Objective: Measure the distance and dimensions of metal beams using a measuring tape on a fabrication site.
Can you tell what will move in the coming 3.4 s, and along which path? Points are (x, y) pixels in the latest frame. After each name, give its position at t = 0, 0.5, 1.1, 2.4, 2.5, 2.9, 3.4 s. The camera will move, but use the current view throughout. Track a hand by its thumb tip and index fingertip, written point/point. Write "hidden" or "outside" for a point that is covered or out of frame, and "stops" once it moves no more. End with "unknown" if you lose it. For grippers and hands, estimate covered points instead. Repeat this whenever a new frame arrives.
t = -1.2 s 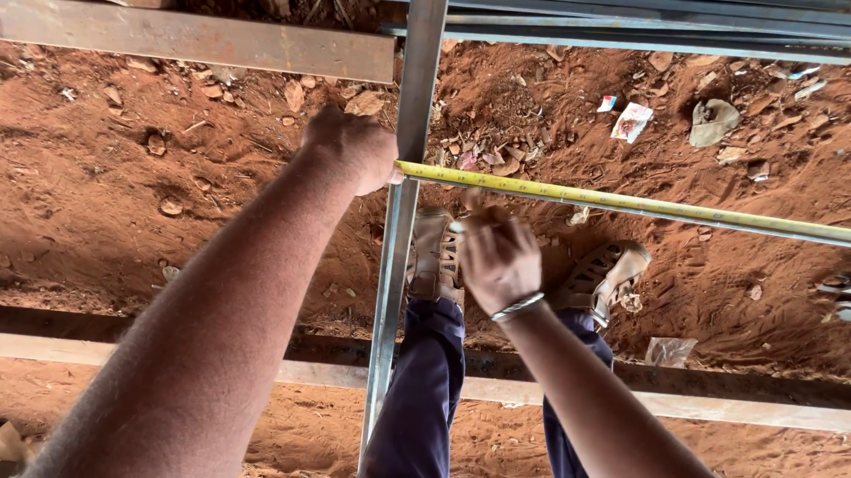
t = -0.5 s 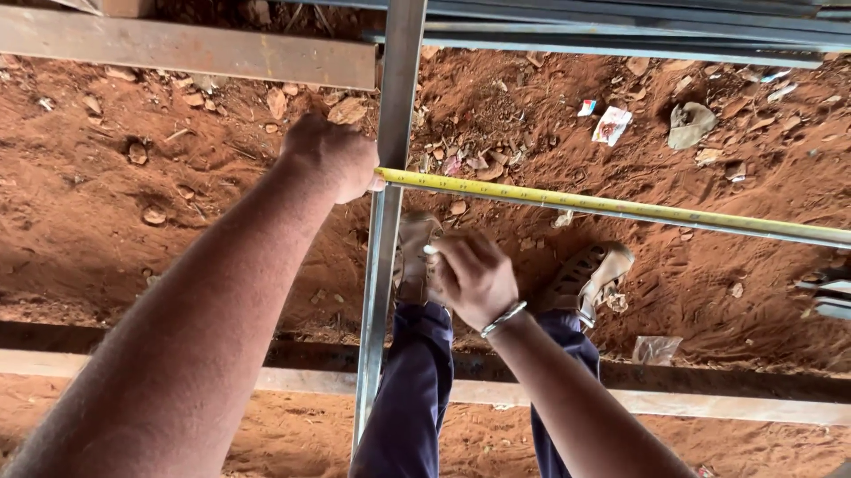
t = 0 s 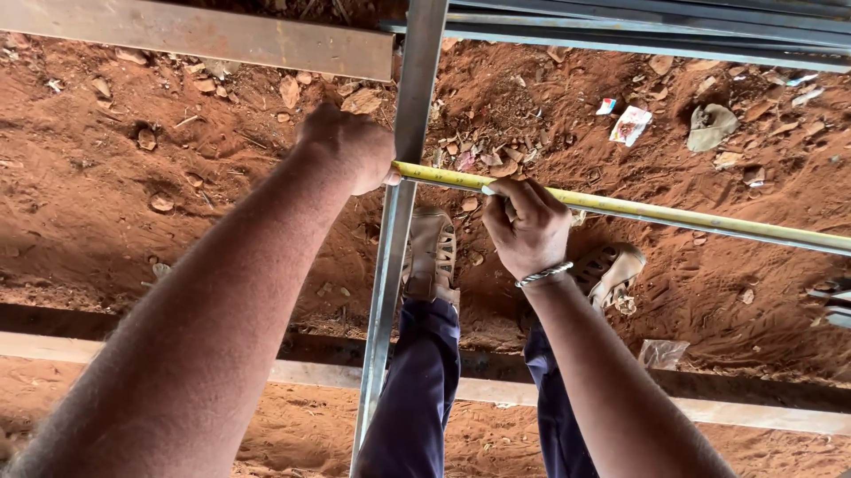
small white chalk piece: (488, 190) (490, 190) (491, 190) (486, 196) (487, 204) (487, 195) (489, 249)
left hand: (371, 198)/(334, 184) (319, 233)/(289, 222) (297, 243)/(269, 230) (389, 204)/(357, 185) (391, 201)/(360, 183) (391, 195)/(360, 176) (378, 201)/(358, 187)
right hand: (498, 188)/(494, 189) (499, 188)/(497, 188) (502, 189)/(500, 194) (499, 192)/(498, 197) (499, 193)/(497, 200) (500, 192)/(496, 200) (501, 240)/(496, 244)

